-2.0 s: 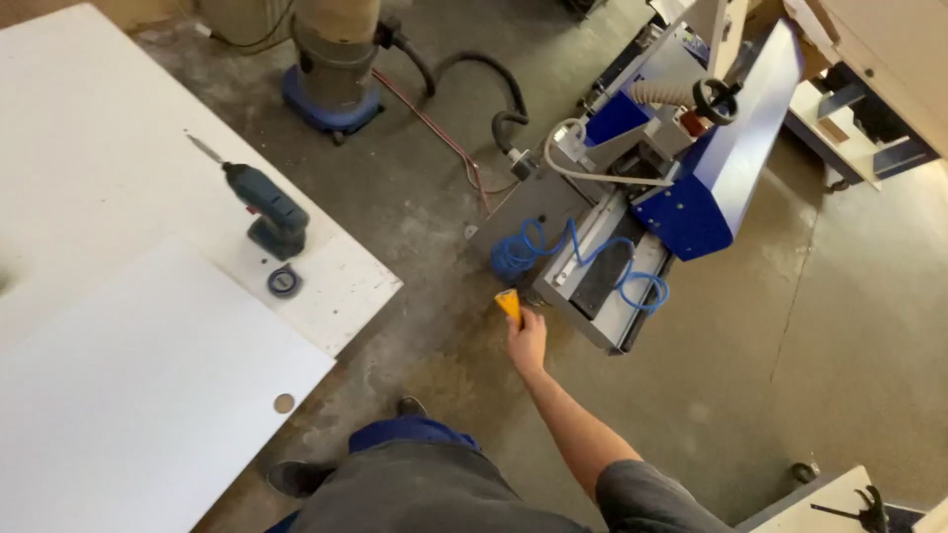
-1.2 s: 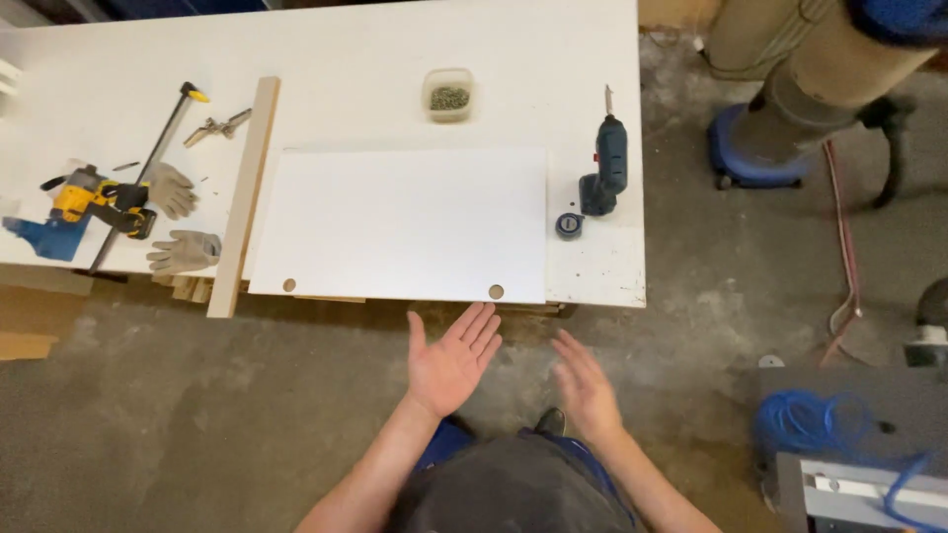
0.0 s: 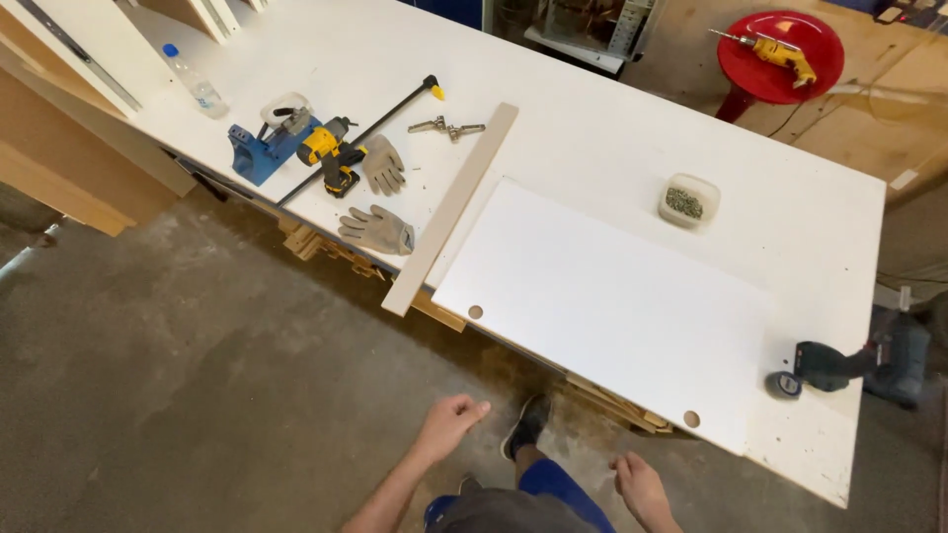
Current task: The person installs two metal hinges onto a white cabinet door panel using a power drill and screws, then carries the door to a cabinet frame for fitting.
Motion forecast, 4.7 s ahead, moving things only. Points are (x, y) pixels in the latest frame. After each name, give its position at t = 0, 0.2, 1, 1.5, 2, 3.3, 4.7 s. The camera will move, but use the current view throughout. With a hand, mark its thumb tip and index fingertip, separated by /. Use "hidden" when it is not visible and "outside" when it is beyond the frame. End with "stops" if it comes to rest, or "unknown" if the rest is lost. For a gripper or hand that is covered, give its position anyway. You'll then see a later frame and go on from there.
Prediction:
metal cabinet hinge: (428, 126) (428, 126) (428, 126) (428, 125) (419, 131) outside outside
metal cabinet hinge: (464, 130) (464, 130) (464, 130) (457, 129) (486, 143) (49, 417) outside
left hand: (486, 402)/(470, 425) (469, 344)/(461, 357) (412, 146)/(414, 147) (420, 133)/(420, 136) (417, 142)/(424, 140) outside outside
right hand: (619, 457)/(612, 472) (592, 413)/(591, 419) (487, 176)/(488, 179) (467, 128)/(469, 128) (488, 149)/(476, 147) (56, 415)/(58, 423) outside

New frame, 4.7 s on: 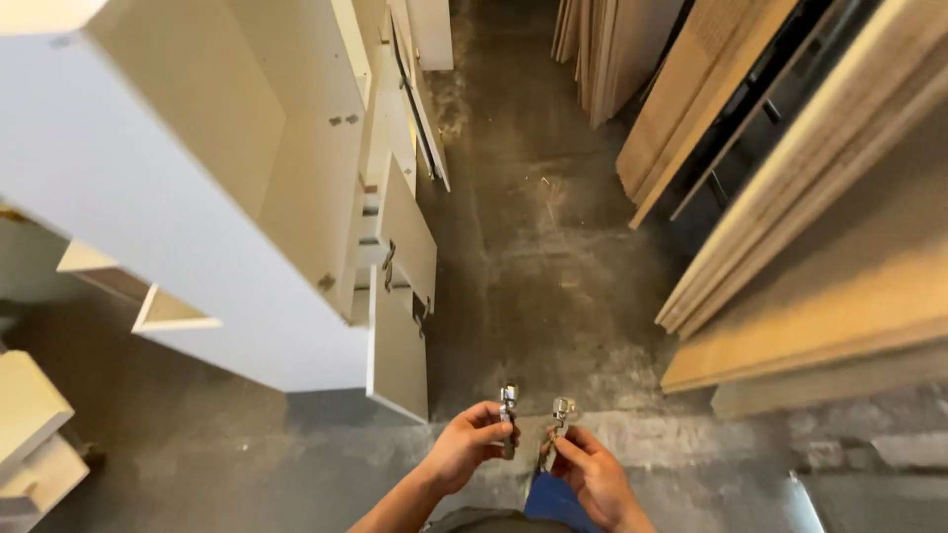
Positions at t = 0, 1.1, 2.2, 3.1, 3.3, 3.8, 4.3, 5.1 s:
metal cabinet hinge: (508, 415) (486, 41) (539, 187) (526, 482) outside outside outside hidden
metal cabinet hinge: (557, 425) (511, 31) (501, 111) (438, 432) outside outside outside hidden
left hand: (511, 424)/(508, 419) (492, 52)/(490, 55) (544, 187)/(538, 194) (524, 474)/(524, 480) outside outside outside unknown
right hand: (558, 440)/(548, 429) (514, 46)/(512, 48) (505, 121)/(506, 124) (443, 427)/(445, 429) outside outside outside unknown

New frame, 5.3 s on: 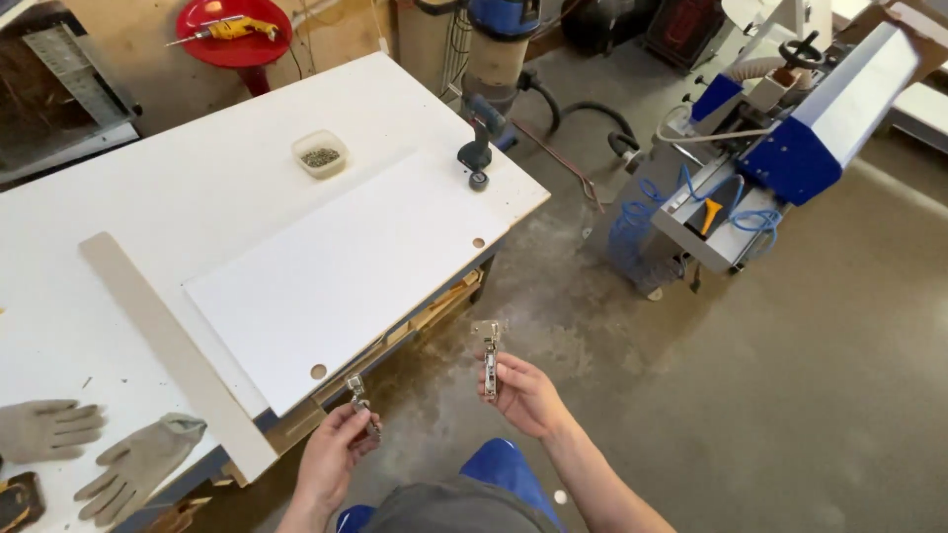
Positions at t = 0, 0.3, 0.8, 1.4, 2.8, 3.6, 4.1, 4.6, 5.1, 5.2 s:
metal cabinet hinge: (360, 401) (360, 330) (370, 330) (358, 336) (318, 365) stops
metal cabinet hinge: (489, 354) (482, 263) (483, 245) stops
long beige wooden strip: (175, 352) (175, 352) (175, 352) (175, 352) (175, 352) (170, 325) (304, 273) (376, 286) stops
left hand: (364, 412)/(368, 409) (368, 343)/(372, 341) (383, 330)/(378, 338) (372, 337)/(366, 346) (337, 377)/(318, 357) (255, 394)/(238, 422) (267, 368)/(234, 370) (294, 345)/(277, 328) (398, 317)/(365, 280) (400, 319)/(369, 283)
right hand: (495, 369)/(474, 355) (488, 276)/(476, 277) (491, 254)/(486, 243) (490, 254)/(481, 239) (482, 256)/(469, 238) (505, 252)/(508, 260) (504, 280)/(513, 291) (520, 292)/(521, 296) (439, 274)/(406, 235) (441, 274)/(409, 238)

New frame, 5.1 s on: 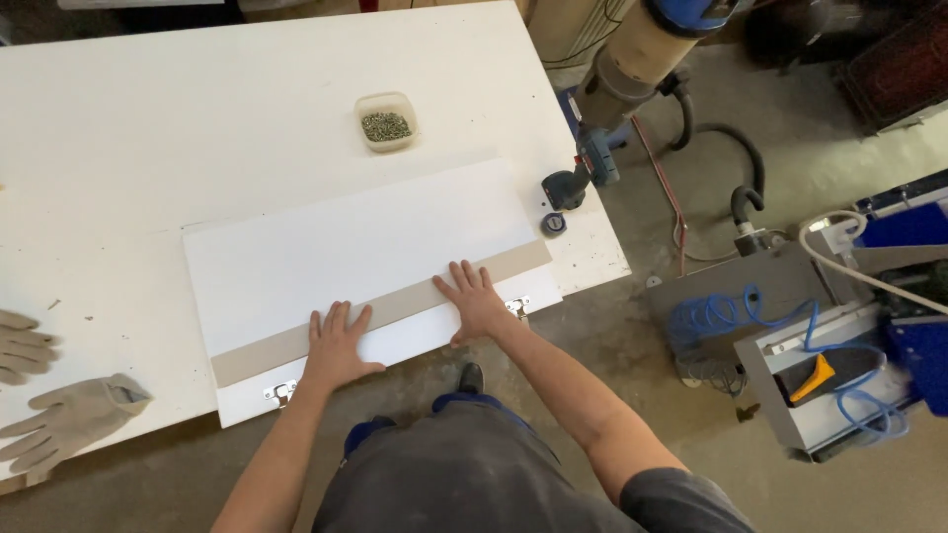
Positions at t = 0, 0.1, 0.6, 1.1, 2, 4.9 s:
long beige wooden strip: (385, 309) (389, 313) (407, 319) (396, 319) stops
dark teal cordless drill: (587, 169) (587, 169) (587, 169) (587, 169) (587, 169) (626, 370)
left hand: (388, 371)/(370, 309) (390, 371)/(374, 313) (392, 362)/(386, 319) (367, 374)/(348, 350) (377, 378)/(356, 330) (499, 246)/(499, 241)
right hand: (452, 346)/(435, 280) (456, 343)/(438, 282) (466, 334)/(442, 294) (478, 342)/(483, 305) (482, 337)/(473, 282) (601, 367)/(611, 364)

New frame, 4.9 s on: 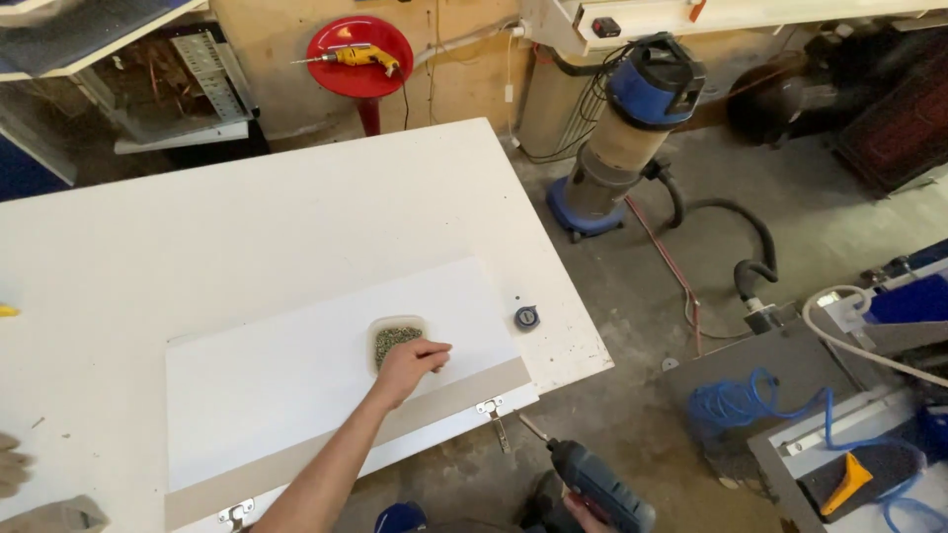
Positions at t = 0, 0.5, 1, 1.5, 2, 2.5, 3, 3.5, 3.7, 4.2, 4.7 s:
long beige wooden strip: (363, 435) (363, 435) (363, 435) (363, 435) (332, 435) (340, 429) stops
dark teal cordless drill: (595, 486) (657, 407) (665, 408) (563, 419) (508, 398) (498, 393) (496, 392) (494, 393) (494, 393) (494, 394) (492, 403)
left hand: (445, 354)/(448, 347) (563, 384)/(558, 377) (572, 403)/(573, 402) (508, 420)/(506, 415) (469, 427)/(483, 390) (465, 419)/(478, 398) (465, 420)/(474, 397) (466, 422)/(474, 397) (467, 422)/(474, 397) (468, 422)/(473, 395) (468, 422)/(472, 389)
right hand: (564, 484)/(579, 479) (631, 426)/(625, 407) (652, 430)/(643, 412) (560, 439)/(575, 433) (506, 424)/(532, 418) (503, 413)/(524, 418) (498, 414)/(517, 404) (496, 416)/(516, 403) (497, 415)/(515, 404) (498, 417)/(516, 407) (496, 423)/(514, 414)

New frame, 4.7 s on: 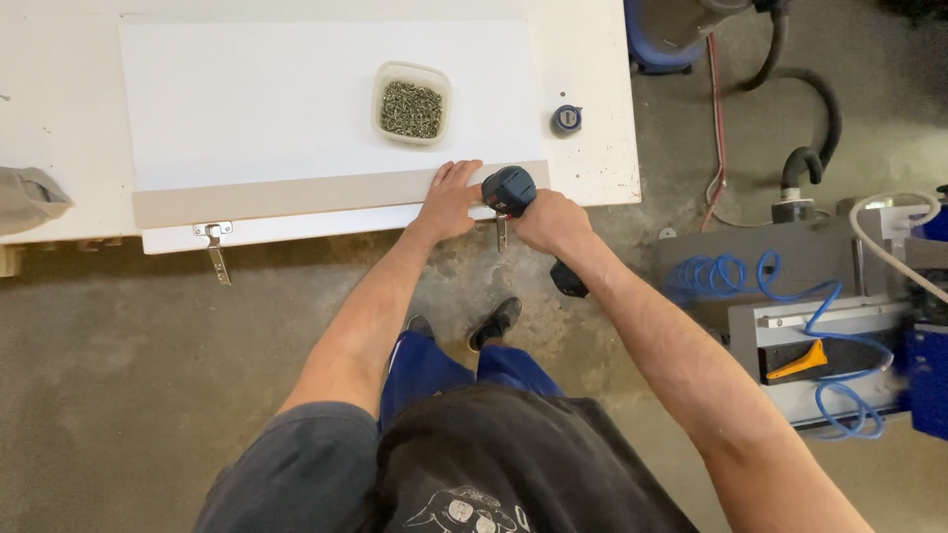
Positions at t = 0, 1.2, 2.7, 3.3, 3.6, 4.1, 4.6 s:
dark teal cordless drill: (514, 197) (520, 184) (615, 321) (602, 314) (607, 314) (614, 247) (560, 185)
left hand: (472, 221)/(485, 189) (471, 222)/(489, 173) (459, 164)/(458, 156) (502, 239)/(503, 231) (514, 252)/(514, 244) (527, 232)/(528, 227) (480, 218)/(515, 183)
right hand: (511, 221)/(531, 219) (518, 212)/(537, 226) (597, 329)/(598, 316) (583, 330)/(588, 312) (589, 329)/(595, 310) (596, 274)/(606, 286) (555, 213)/(578, 215)

